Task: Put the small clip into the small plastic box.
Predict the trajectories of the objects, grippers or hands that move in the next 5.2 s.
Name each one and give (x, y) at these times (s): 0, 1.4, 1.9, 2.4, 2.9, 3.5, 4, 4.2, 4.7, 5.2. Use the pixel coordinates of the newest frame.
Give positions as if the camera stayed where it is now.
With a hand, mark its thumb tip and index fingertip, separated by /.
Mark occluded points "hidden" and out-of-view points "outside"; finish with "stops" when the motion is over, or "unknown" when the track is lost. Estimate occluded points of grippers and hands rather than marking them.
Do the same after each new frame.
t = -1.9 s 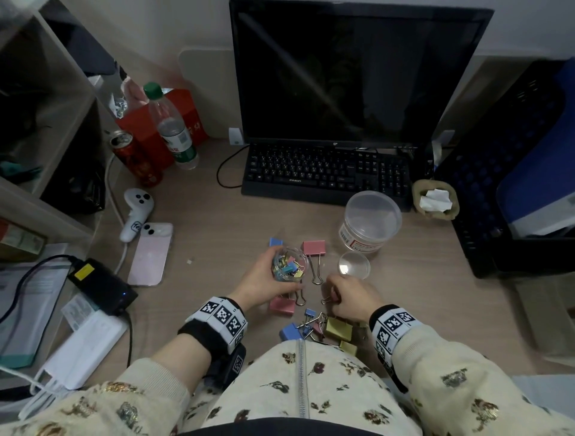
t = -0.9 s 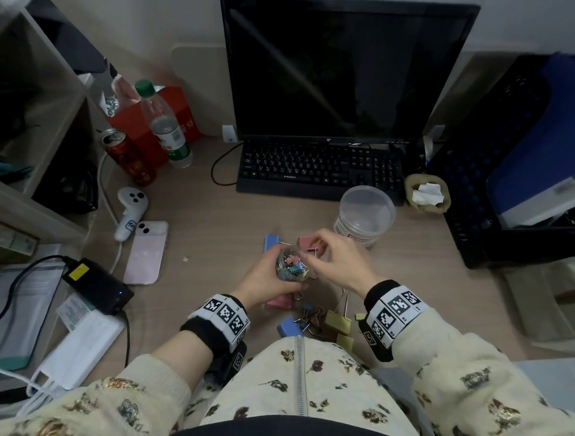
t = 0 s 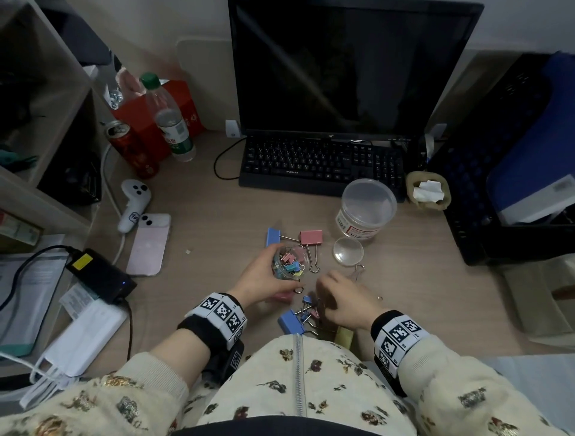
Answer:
small clear plastic box: (289, 263) (290, 263) (287, 263) (284, 261) (291, 259) (282, 266) (281, 265) (280, 261) (275, 255) (278, 256)
large blue binder clip: (290, 323) (290, 323) (290, 323) (290, 323) (290, 323) (290, 323) (294, 316) (290, 309) (298, 258) (294, 222)
small blue binder clip: (307, 300) (307, 300) (313, 285) (317, 273) (300, 238) hidden hidden hidden hidden hidden
small blue binder clip: hidden hidden hidden hidden hidden hidden (307, 316) (304, 307) (310, 265) (302, 249)
left hand: (302, 287)/(290, 249) (301, 286)/(290, 249) (300, 287)/(286, 249) (298, 282)/(283, 246) (304, 283)/(290, 248) (296, 289)/(282, 251) (293, 288)/(280, 249) (292, 284)/(278, 246) (290, 274)/(272, 238) (292, 277)/(277, 242)
right hand: (324, 310)/(318, 284) (321, 271)/(316, 263) (320, 290)/(321, 274) (324, 273)/(324, 273) (307, 241)/(306, 241) (322, 311)/(313, 290) (322, 309)/(319, 302) (315, 302)/(320, 303) (324, 266)/(325, 271) (324, 233)/(322, 239)

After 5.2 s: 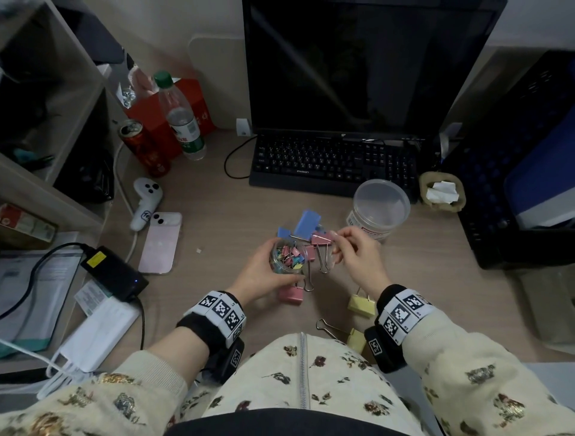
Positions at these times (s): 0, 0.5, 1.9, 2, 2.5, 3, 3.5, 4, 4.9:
small clear plastic box: (288, 257) (292, 249) (276, 240) (273, 240) (275, 244) (311, 253) (309, 250) (289, 247) (295, 252)
large blue binder clip: (307, 225) (281, 235) (319, 243) (318, 248) (320, 251) (318, 260) (317, 270) stops
small blue binder clip: (313, 250) (303, 231) (285, 237) (281, 236) (281, 242) (318, 250) (314, 248) (296, 245) hidden
small yellow and blue binder clips: (379, 313) (379, 313) (379, 313) (379, 313) (379, 313) (379, 313) (383, 312) (383, 277) (327, 246)
left hand: (303, 279)/(287, 242) (309, 264)/(295, 237) (298, 262)/(277, 230) (294, 263)/(273, 228) (292, 265)/(271, 233) (327, 276)/(310, 242) (322, 273)/(306, 240) (307, 269)/(287, 238) (312, 273)/(300, 241)
right hand: (336, 234)/(333, 241) (330, 235)/(320, 235) (339, 251)/(334, 253) (340, 252)/(337, 256) (341, 256)/(339, 251) (387, 323)/(383, 287) (380, 315)/(376, 312) (381, 282)/(374, 281) (300, 268)/(293, 241)

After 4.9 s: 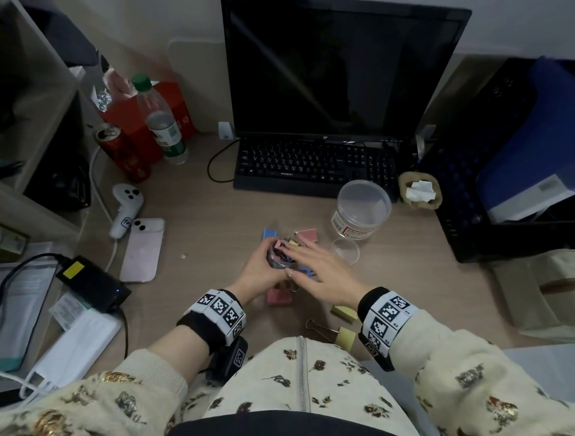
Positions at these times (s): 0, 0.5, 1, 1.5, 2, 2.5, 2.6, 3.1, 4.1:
small clear plastic box: (282, 253) (274, 241) (272, 236) (271, 238) (269, 240) (235, 228) (233, 229) (245, 234) (250, 227)
small clear round lid: (346, 251) (346, 251) (342, 253) (338, 255) (347, 264) (370, 269) (378, 280) (374, 345) (314, 274)
large clear plastic box with label: (358, 218) (358, 218) (358, 218) (370, 218) stops
large clear round lid: (364, 203) (364, 203) (364, 203) (376, 205) stops
small yellow and blue binder clips: (313, 247) (282, 231) (276, 227) (274, 230) (271, 232) (233, 221) (233, 222) (245, 228) (250, 219)
left hand: (299, 273)/(287, 243) (283, 261)/(277, 230) (290, 255)/(272, 228) (288, 257)/(270, 231) (287, 261)/(265, 234) (259, 240)/(231, 222) (258, 242)/(229, 222) (268, 249)/(239, 225) (269, 242)/(245, 219)
right hand: (288, 269)/(280, 243) (280, 262)/(271, 233) (326, 234)/(320, 221) (332, 262)/(336, 237) (331, 275)/(350, 250) (357, 264)/(368, 262) (365, 276)/(374, 271) (352, 341)/(354, 342) (299, 266)/(303, 269)

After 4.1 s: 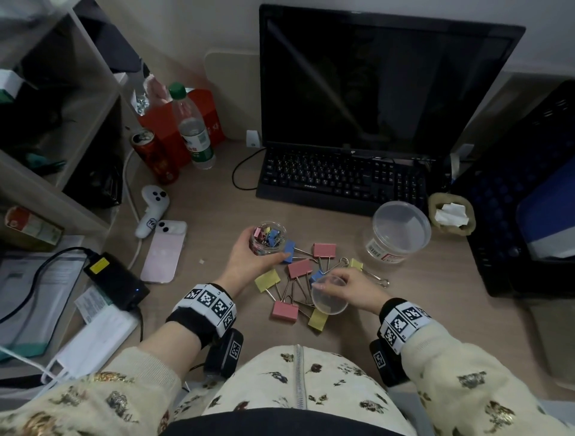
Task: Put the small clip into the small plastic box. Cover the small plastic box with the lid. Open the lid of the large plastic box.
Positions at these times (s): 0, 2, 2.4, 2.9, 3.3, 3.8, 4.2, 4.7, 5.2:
small clear plastic box: (269, 239) (289, 225) (301, 235) (311, 216) (299, 201) (293, 210) stops
small clear round lid: (330, 295) (290, 204) (307, 217) (315, 200) (300, 198) (293, 207) stops
large clear plastic box with label: (394, 239) (394, 239) (394, 239) (394, 239) (396, 240) (390, 243) (391, 242) (361, 222) (324, 248)
large clear round lid: (402, 227) (402, 227) (402, 227) (402, 227) (402, 223) (398, 227) (397, 226) (379, 204) (338, 231)
left hand: (287, 257)/(264, 231) (306, 229)/(312, 222) (314, 234)/(323, 225) (326, 222)/(327, 217) (305, 225)/(297, 199) (302, 231)/(285, 202) (302, 234)/(308, 202) (336, 240)/(320, 181) (346, 281)/(337, 216)
right hand: (315, 284)/(320, 287) (311, 207)/(293, 193) (300, 224)/(287, 199) (311, 211)/(304, 193) (371, 207)/(380, 190) (366, 237)/(399, 200) (369, 242)/(401, 200) (348, 220)/(393, 179) (319, 237)/(342, 206)

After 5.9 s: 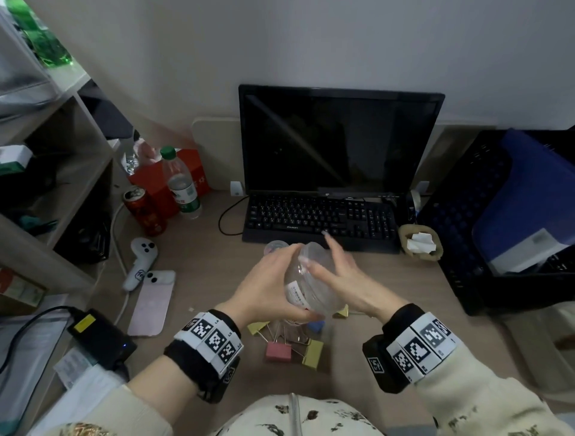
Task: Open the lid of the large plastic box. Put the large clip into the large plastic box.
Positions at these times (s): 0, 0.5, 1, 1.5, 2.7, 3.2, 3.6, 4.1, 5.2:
large clear plastic box with label: (307, 286) (302, 301) (308, 300) (304, 297) (309, 287) (305, 282) (280, 274) (285, 284) (261, 278)
large clear round lid: (320, 273) (316, 273) (333, 257) (341, 262) (403, 303) stops
large yellow binder clip: (342, 311) (342, 311) (342, 311) (342, 311) (342, 311) (342, 311) (341, 305) (346, 301) (253, 274)
left hand: (323, 316)/(310, 247) (309, 311)/(307, 258) (310, 317)/(305, 263) (304, 311)/(302, 265) (314, 309)/(298, 255) (300, 282)/(289, 261) (267, 270)/(263, 268) (277, 274)/(268, 276) (253, 282)/(246, 278)
right hand: (302, 266)/(322, 230) (302, 308)/(298, 246) (333, 270)/(318, 242) (348, 263)/(343, 254) (338, 261)/(335, 260) (332, 256)/(319, 262) (344, 325)/(348, 292) (346, 316)/(349, 314) (308, 289)/(309, 287)

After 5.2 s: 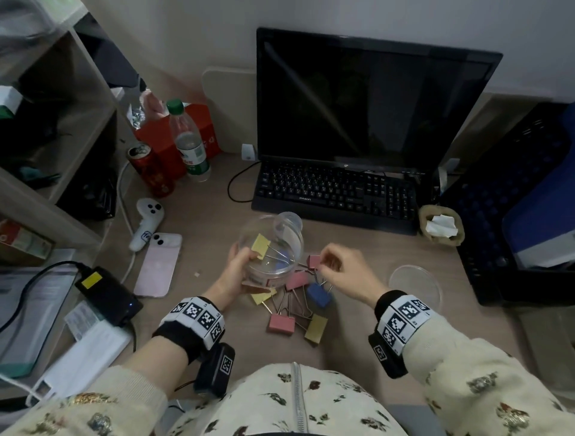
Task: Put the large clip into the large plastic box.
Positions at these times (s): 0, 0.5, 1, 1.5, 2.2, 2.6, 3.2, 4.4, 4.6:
large clear plastic box with label: (270, 251) (271, 258) (273, 260) (283, 266) (278, 272) (287, 272) (256, 247) (251, 245) (255, 248)
large yellow binder clip: (261, 245) (262, 252) (263, 254) (273, 256) (275, 262) (263, 254) (248, 244) (243, 244) (248, 245)
large yellow binder clip: (316, 328) (319, 325) (347, 308) (338, 251) (285, 267) (281, 269) (271, 252) (267, 249) (270, 254)
large yellow binder clip: (262, 295) (262, 295) (262, 295) (262, 295) (262, 295) (262, 295) (262, 295) (275, 293) (297, 234)
left hand: (261, 255)/(253, 249) (261, 262)/(253, 255) (261, 266)/(256, 248) (277, 269)/(268, 247) (270, 290)/(288, 270) (275, 293)/(281, 253) (248, 261)/(245, 242) (241, 258)/(248, 248) (247, 253)/(246, 246)
right hand: (318, 266)/(319, 265) (323, 335)/(319, 304) (349, 315)/(345, 289) (332, 268)/(331, 232) (300, 267)/(288, 244) (299, 274)/(292, 260) (310, 267)/(307, 249) (297, 276)/(298, 282) (318, 222)/(325, 238)

